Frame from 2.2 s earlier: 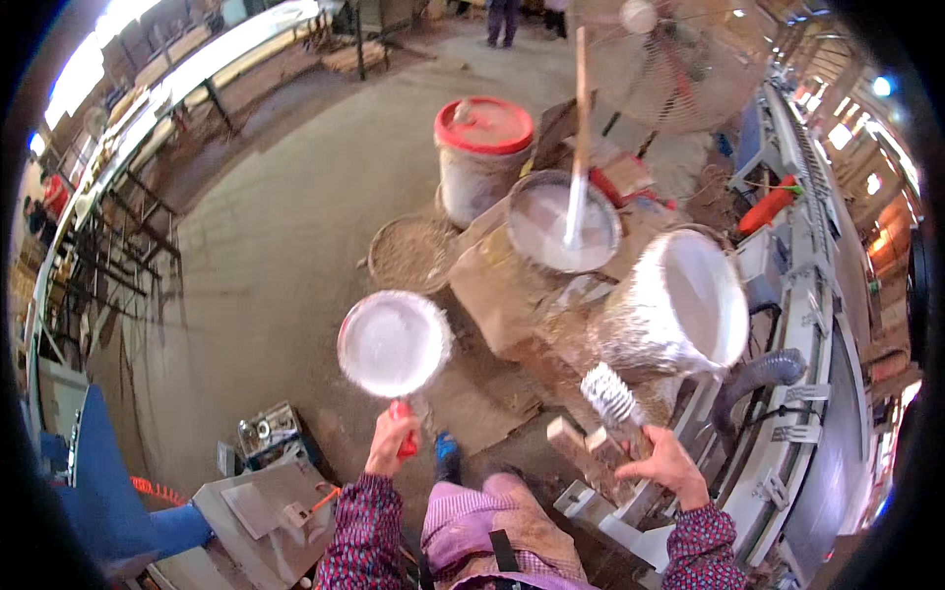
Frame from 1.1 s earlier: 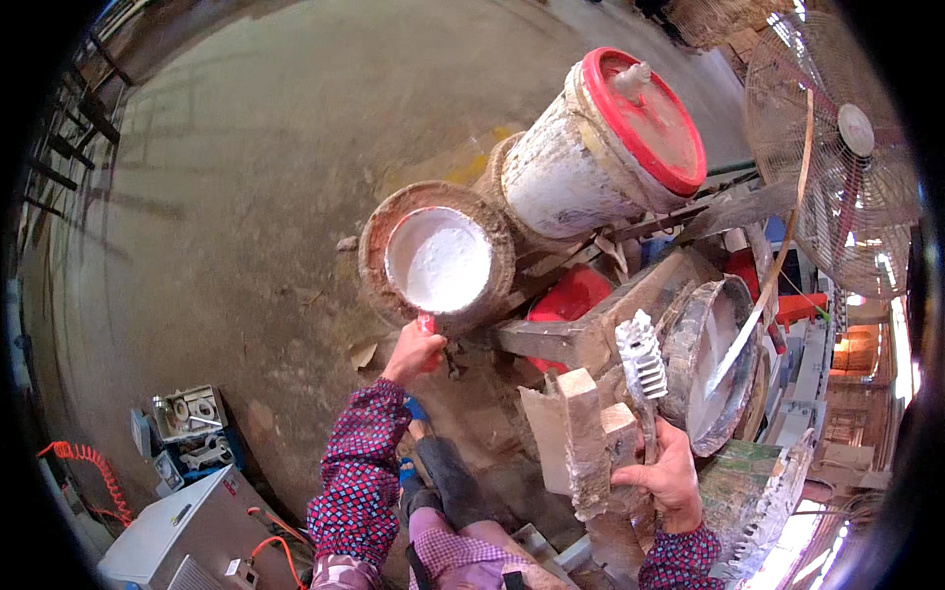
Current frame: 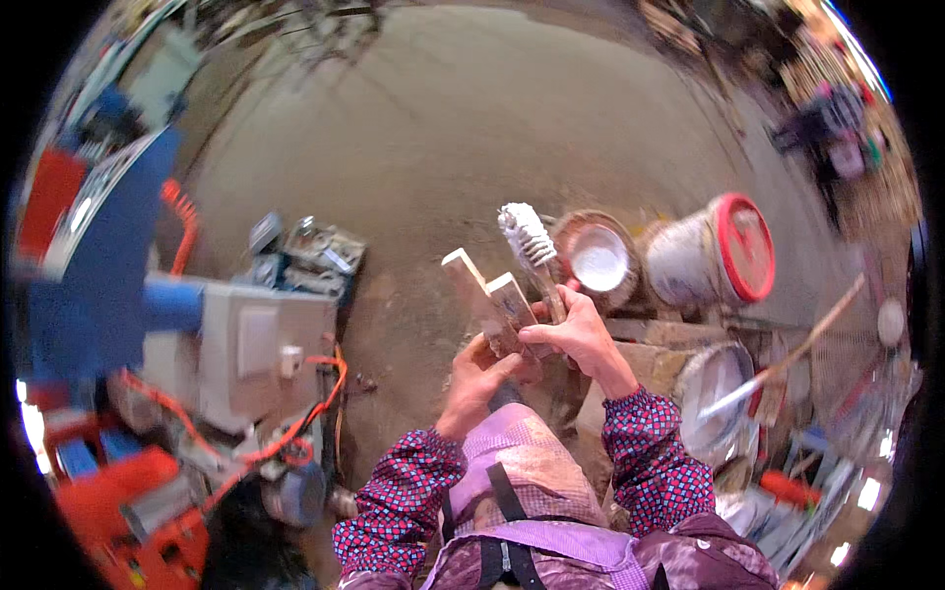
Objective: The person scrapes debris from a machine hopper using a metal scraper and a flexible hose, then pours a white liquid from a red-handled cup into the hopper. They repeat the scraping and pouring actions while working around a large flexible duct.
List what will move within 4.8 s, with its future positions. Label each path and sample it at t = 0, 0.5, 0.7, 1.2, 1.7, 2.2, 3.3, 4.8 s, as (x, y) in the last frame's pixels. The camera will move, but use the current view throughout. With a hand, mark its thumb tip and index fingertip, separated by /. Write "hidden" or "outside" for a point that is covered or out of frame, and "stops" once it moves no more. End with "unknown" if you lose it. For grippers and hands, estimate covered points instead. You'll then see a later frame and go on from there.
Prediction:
white-coated hand brush: (534, 251) (322, 519) (312, 582) outside outside outside outside outside
stepped wooden block: (495, 307) (367, 545) outside outside outside outside outside outside
left hand: (519, 358)/(518, 332) (388, 553)/(371, 534) outside outside outside outside outside outside
right hand: (526, 330)/(535, 306) (388, 554)/(373, 532) outside/(359, 583) outside outside outside outside outside

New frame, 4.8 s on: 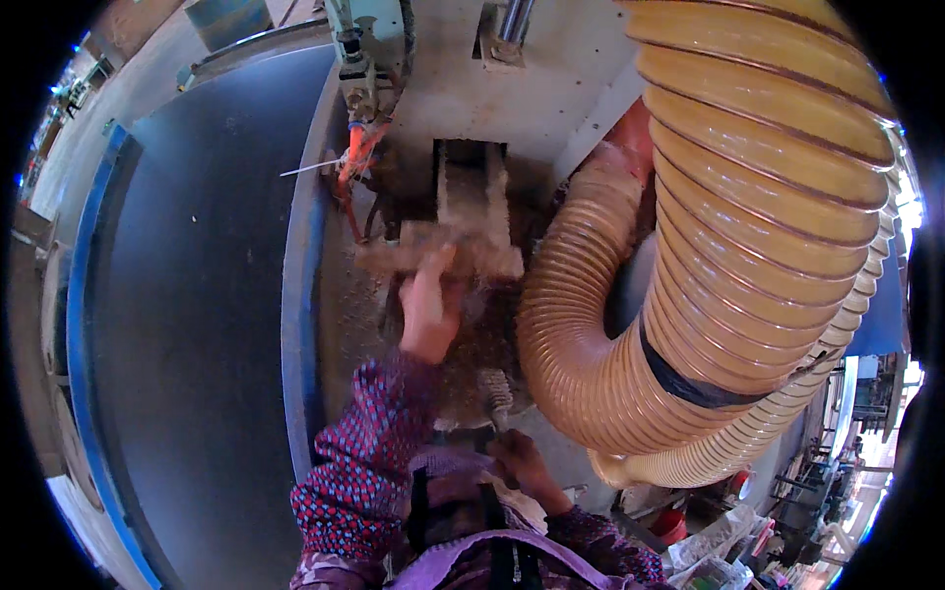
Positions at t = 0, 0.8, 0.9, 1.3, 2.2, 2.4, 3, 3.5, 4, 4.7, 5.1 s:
white-coated hand brush: (498, 400) (483, 381) (482, 376) (487, 391) (493, 403) (502, 401) (502, 400) hidden hidden (535, 401) (601, 456)
stepped wooden block: (443, 254) (455, 168) (457, 163) (448, 195) (414, 382) (434, 363) hidden hidden hidden hidden hidden
left hand: (441, 253)/(442, 250) (471, 166)/(462, 173) (473, 166)/(460, 168) (455, 191)/(457, 187) (436, 391)/(434, 383) (454, 369)/(448, 360) (485, 181)/(480, 171) (498, 172)/(484, 173) (505, 171)/(495, 178) (519, 276)/(512, 276) (581, 394)/(573, 390)
right hand: (492, 448)/(498, 451) (482, 435)/(484, 430) (484, 428)/(486, 424) (479, 436)/(478, 437) (507, 443)/(512, 445) (511, 444)/(518, 443) (499, 452)/(504, 442) (495, 457)/(500, 447) (509, 440)/(514, 442) (503, 426)/(506, 413) (569, 489)/(570, 475)

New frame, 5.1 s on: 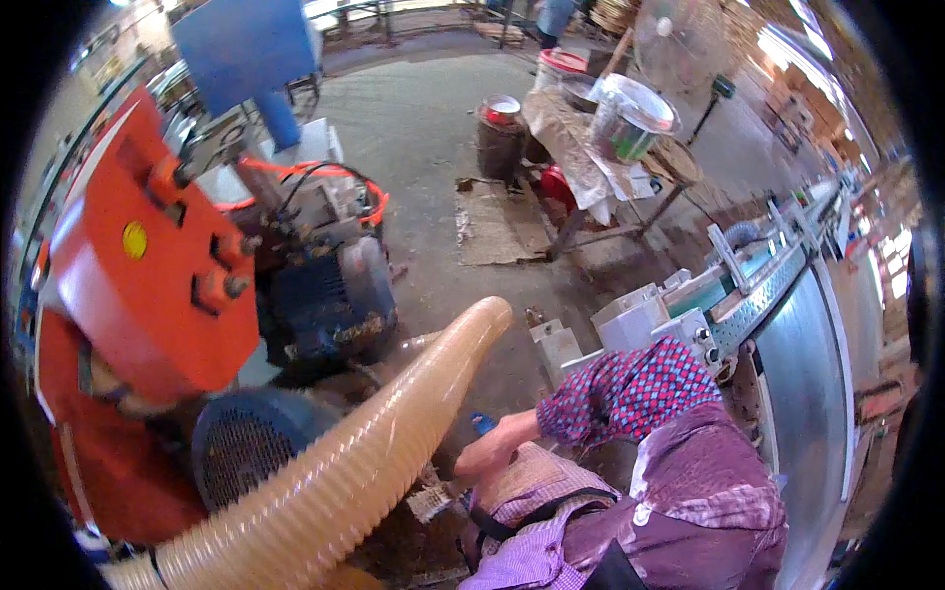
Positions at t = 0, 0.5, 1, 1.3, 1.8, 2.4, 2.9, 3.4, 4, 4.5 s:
white-coated hand brush: (436, 499) (533, 260) (571, 121) (559, 100) (574, 88) (577, 93) (582, 81) hidden hidden hidden
left hand: (394, 474)/(394, 476) (407, 389)/(405, 393) (411, 349)/(408, 354) (385, 370)/(383, 376) (414, 296)/(411, 305) (432, 187)/(427, 193) (446, 147)/(441, 151) (475, 153)/(470, 158) (649, 182)/(642, 189) (657, 181)/(652, 186)
right hand: (489, 487)/(478, 474) (591, 277)/(583, 276) (583, 154)/(584, 157) (560, 124)/(563, 130) (560, 100)/(561, 105) (568, 110)/(579, 110) (522, 103)/(523, 105) (664, 170)/(669, 177) (688, 184)/(687, 187) (699, 202)/(698, 203)

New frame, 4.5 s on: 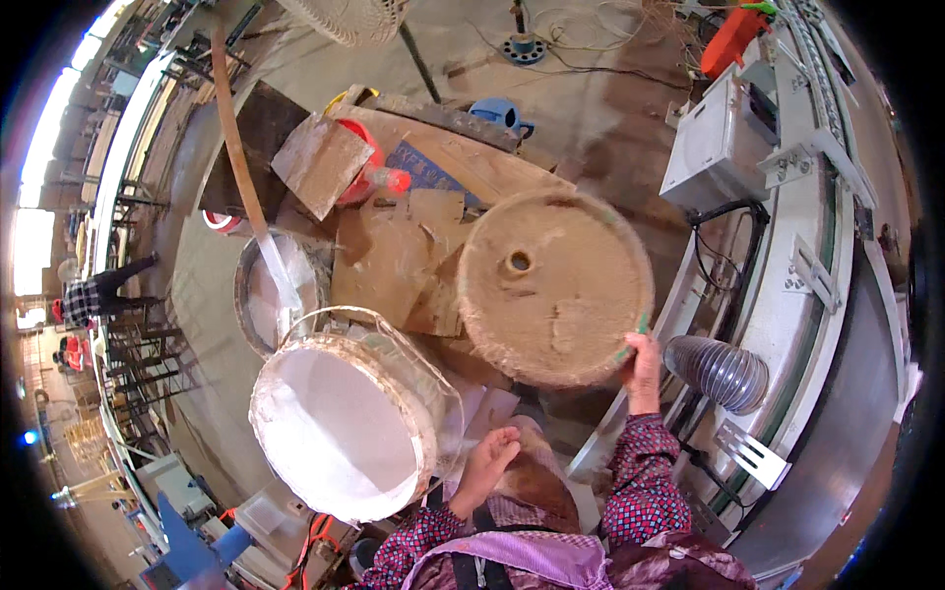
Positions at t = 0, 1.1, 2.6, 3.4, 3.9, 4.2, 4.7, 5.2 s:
dusty brown bucket lid: (555, 288) (492, 276) hidden hidden hidden hidden hidden hidden
long flat metal scraper: hidden hidden (247, 555) outside outside outside outside outside
left hand: (516, 447)/(516, 432) (504, 370)/(521, 360) (228, 575)/(216, 556) outside outside outside outside outside
right hand: (632, 337)/(631, 317) (562, 215)/(561, 203) (364, 566)/(375, 558) outside outside outside outside outside

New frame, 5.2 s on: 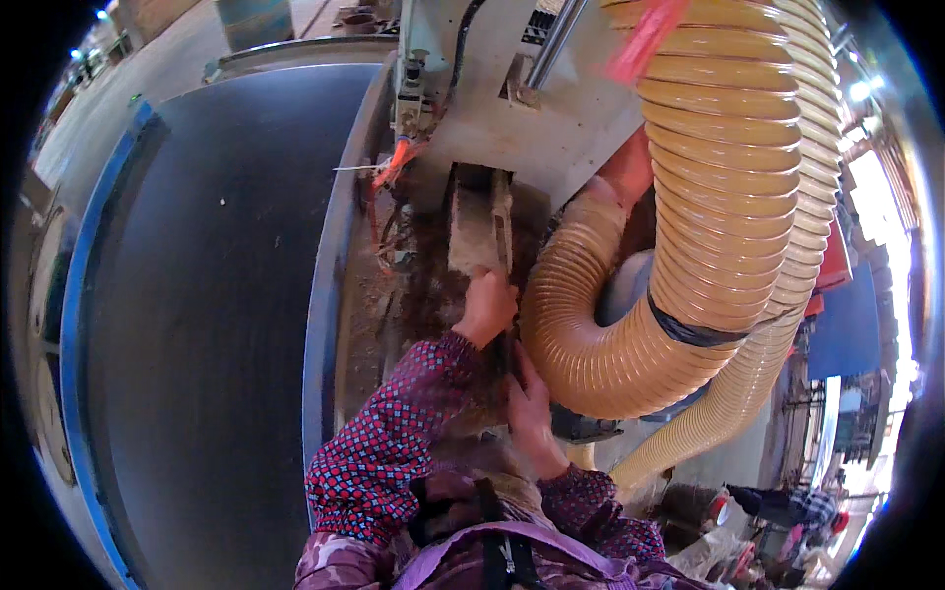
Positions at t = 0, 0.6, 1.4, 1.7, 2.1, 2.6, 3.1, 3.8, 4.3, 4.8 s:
long flat metal scraper: (505, 265) (504, 276) (506, 269) (498, 269) (508, 248) (497, 268) (501, 281) (488, 277) (492, 292) (487, 271)
left hand: (510, 291)/(502, 277) (507, 306)/(515, 313) (504, 295)/(513, 304) (498, 295)/(498, 305) (505, 277)/(509, 289) (504, 287)/(510, 301) (504, 306)/(502, 327) (497, 315)/(489, 319) (486, 320)/(483, 303) (495, 309)/(492, 323)
right hand: (507, 380)/(517, 347) (501, 373)/(513, 338) (492, 363)/(501, 334) (473, 361)/(480, 338) (495, 341)/(501, 314) (491, 364)/(505, 331) (477, 370)/(483, 351) (456, 370)/(467, 354) (438, 380)/(450, 363) (479, 368)/(484, 348)

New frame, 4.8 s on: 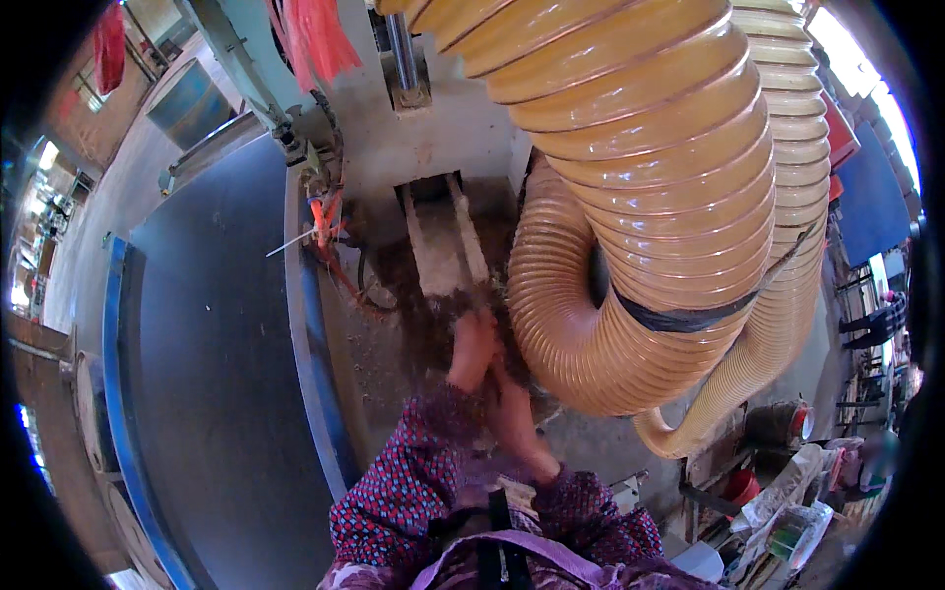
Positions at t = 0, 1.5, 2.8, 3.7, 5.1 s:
long flat metal scraper: (467, 280) (477, 285) (513, 353) (488, 306) (467, 284)
left hand: (491, 313)/(493, 327) (468, 193)/(466, 178) (511, 261)/(509, 224) (500, 323)/(513, 317) (490, 278)/(499, 291)
right hand: (488, 381)/(488, 359) (479, 374)/(485, 345) (522, 420)/(522, 390) (526, 394)/(514, 348) (470, 371)/(476, 332)

